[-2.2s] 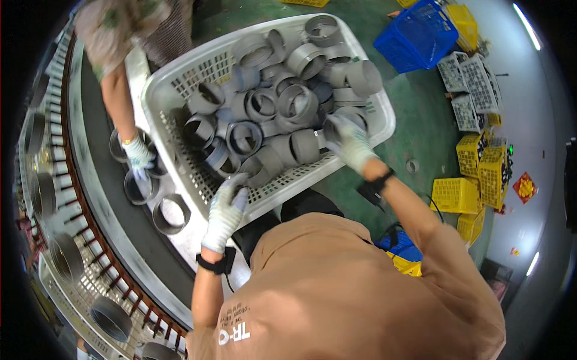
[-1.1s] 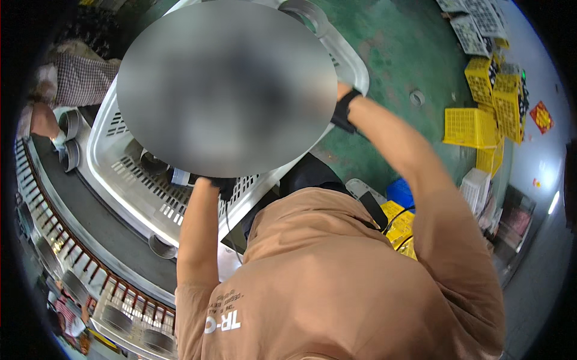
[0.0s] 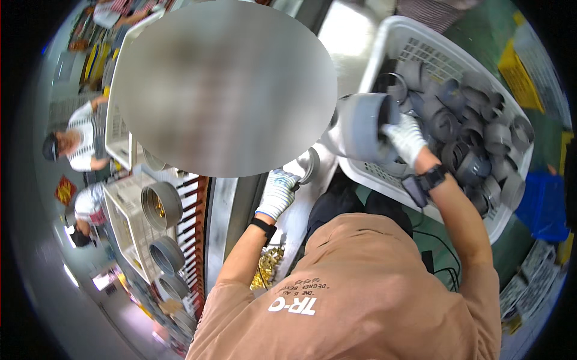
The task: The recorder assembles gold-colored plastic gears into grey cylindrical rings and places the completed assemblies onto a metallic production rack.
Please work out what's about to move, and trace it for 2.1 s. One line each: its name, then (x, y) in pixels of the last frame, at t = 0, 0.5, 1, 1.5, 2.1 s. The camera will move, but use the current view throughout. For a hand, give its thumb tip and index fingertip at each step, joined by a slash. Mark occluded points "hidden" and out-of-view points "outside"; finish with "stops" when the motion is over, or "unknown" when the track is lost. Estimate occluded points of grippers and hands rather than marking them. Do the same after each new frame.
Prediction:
blue-grey plastic ring: (370, 128) (369, 89) (334, 102) (321, 113) (321, 113)
grey plastic ring: (337, 129) (334, 90) (293, 106) (279, 134) (299, 125)
grey plastic ring: (302, 165) (306, 119) (309, 77) (309, 77) hidden
grey plastic ring: (299, 163) (316, 103) (329, 54) (329, 54) hidden
left hand: (297, 185)/(297, 183) (313, 123)/(315, 123) (309, 126)/(307, 120) (300, 163)/(295, 155) (304, 223)/(302, 219)
right hand: (386, 126)/(384, 118) (370, 112)/(364, 106) (342, 110)/(341, 112) (335, 111)/(336, 105) (407, 356)/(403, 346)

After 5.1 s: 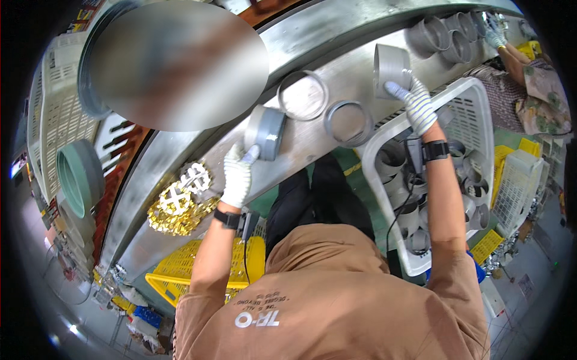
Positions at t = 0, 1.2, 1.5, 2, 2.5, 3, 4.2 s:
blue-grey plastic ring: (348, 122) (361, 97) (383, 65) (420, 71) stops
blue-grey plastic ring: (265, 132) (263, 133) (281, 121) (359, 56) (376, 43) stops
grey plastic ring: (392, 72) (414, 49) (414, 49) (414, 49) hidden hidden hidden
grey plastic ring: hidden hidden hidden (394, 152) (397, 152) (396, 148) (339, 110)
grey plastic ring: hidden hidden hidden hidden (370, 162) (371, 175) (309, 125)
grey plastic ring: hidden hidden hidden (432, 171) (436, 174) (430, 174) (414, 89)
left hand: (255, 145)/(254, 136) (235, 139)/(230, 135) (279, 124)/(253, 114) (361, 67)/(346, 50) (411, 177)/(406, 161) (420, 171)/(411, 158) (350, 101)/(344, 98)
right hand: (388, 82)/(391, 72) (376, 78)/(376, 79) (406, 68)/(415, 66) (443, 163)/(454, 152) (425, 175)/(428, 177) (414, 171)/(414, 172) (415, 93)/(419, 89)

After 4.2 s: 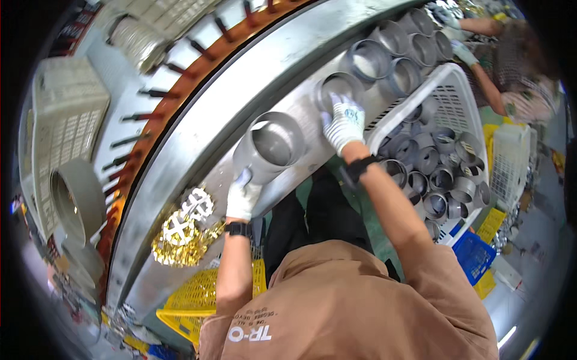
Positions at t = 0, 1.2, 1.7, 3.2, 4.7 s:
grey plastic ring: (273, 141) (459, 45) stops
grey plastic ring: (257, 159) (345, 70) (436, 32) stops
grey plastic ring: (339, 94) (398, 60) (398, 60) (398, 60) hidden
blue-grey plastic ring: hidden (411, 139) (476, 143) (483, 86) (415, 85)
grey plastic ring: hidden hidden (465, 181) (492, 123) (378, 101)
left hand: (248, 168)/(253, 153) (322, 97)/(314, 92) (389, 100)/(384, 93) (412, 97)/(411, 84) (321, 157)/(317, 139)
right hand: (326, 113)/(334, 101) (400, 152)/(404, 148) (470, 151)/(468, 149) (491, 105)/(486, 104) (425, 117)/(415, 114)

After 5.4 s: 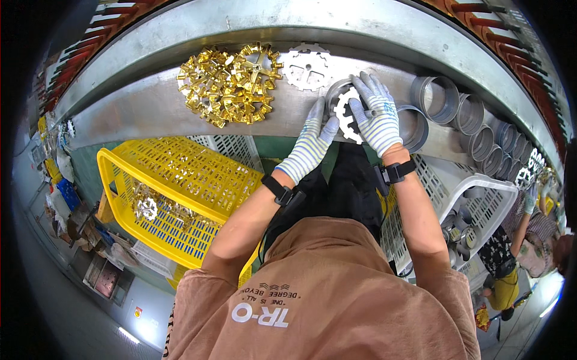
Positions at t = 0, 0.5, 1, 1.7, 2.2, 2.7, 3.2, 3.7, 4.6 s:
gold plastic gear wheel: (355, 115) (352, 109) (348, 104) (503, 75) hidden hidden hidden hidden hidden
gold plastic gear wheel: (307, 68) (307, 68) (307, 68) (307, 68) (307, 68) (307, 68) (307, 68) (305, 60) (401, 126)
left hand: (336, 121)/(320, 101) (341, 115)/(326, 94) (341, 113)/(328, 87) (399, 135)/(403, 98) (382, 117)/(381, 95) (355, 129)/(355, 109) (286, 139)/(283, 124) (275, 150)/(276, 139) (392, 133)/(378, 101)
right hand: (354, 102)/(355, 81) (356, 96)/(355, 77) (345, 99)/(354, 74) (562, 151)/(561, 143) unknown

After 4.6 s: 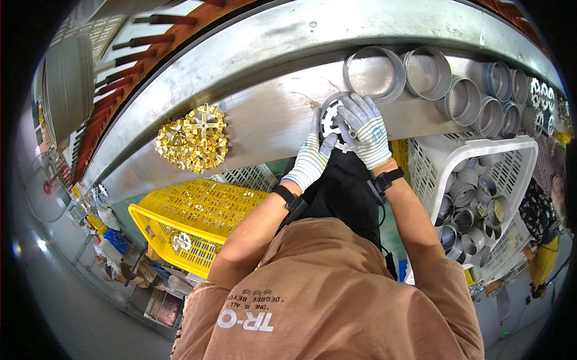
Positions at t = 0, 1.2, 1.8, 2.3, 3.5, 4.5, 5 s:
blue-grey plastic ring: (343, 120) (339, 120) (459, 57) hidden hidden hidden hidden
gold plastic gear wheel: (345, 124) (338, 122) (422, 29) hidden hidden hidden hidden
gold plastic gear wheel: (205, 124) (205, 124) (205, 124) (205, 124) (217, 115) (377, 86) (373, 81)
left hand: (336, 135)/(317, 110) (332, 143)/(325, 116) (384, 143)/(375, 69) (321, 123)/(311, 91) (213, 118)/(202, 106) (349, 86)/(341, 72) (350, 81)/(340, 66)
right hand: (342, 125)/(341, 109) (339, 131)/(338, 116) (461, 92)/(459, 76) unknown

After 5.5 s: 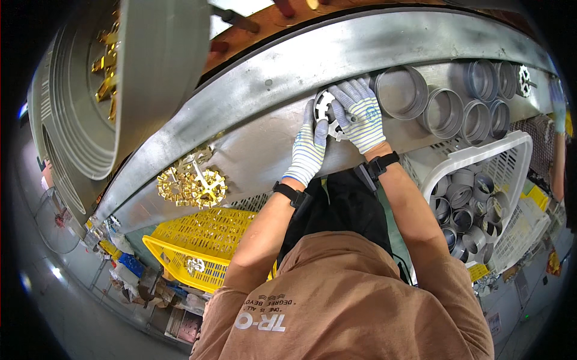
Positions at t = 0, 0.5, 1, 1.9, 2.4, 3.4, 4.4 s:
blue-grey plastic ring: (336, 110) (336, 107) (339, 122) (352, 142) (316, 128) stops
gold plastic gear wheel: (337, 113) (336, 109) (348, 125) (356, 146) (314, 133) stops
gold plastic gear wheel: (207, 187) (207, 187) (207, 187) (207, 151) (213, 145) (448, 116) (438, 90)
grey plastic ring: hidden hidden hidden hidden hidden (447, 111) (443, 89)
left hand: (327, 120)/(311, 101) (330, 121)/(314, 102) (340, 135)/(315, 105) (236, 179)/(224, 166) (219, 158)/(210, 151) (426, 130)/(412, 116) (435, 98)/(415, 84)
right hand: (335, 103)/(334, 88) (337, 108)/(333, 90) (357, 124)/(363, 107) (355, 155)/(362, 152) (333, 156)/(332, 144) (453, 111)/(456, 94) (442, 86)/(449, 65)

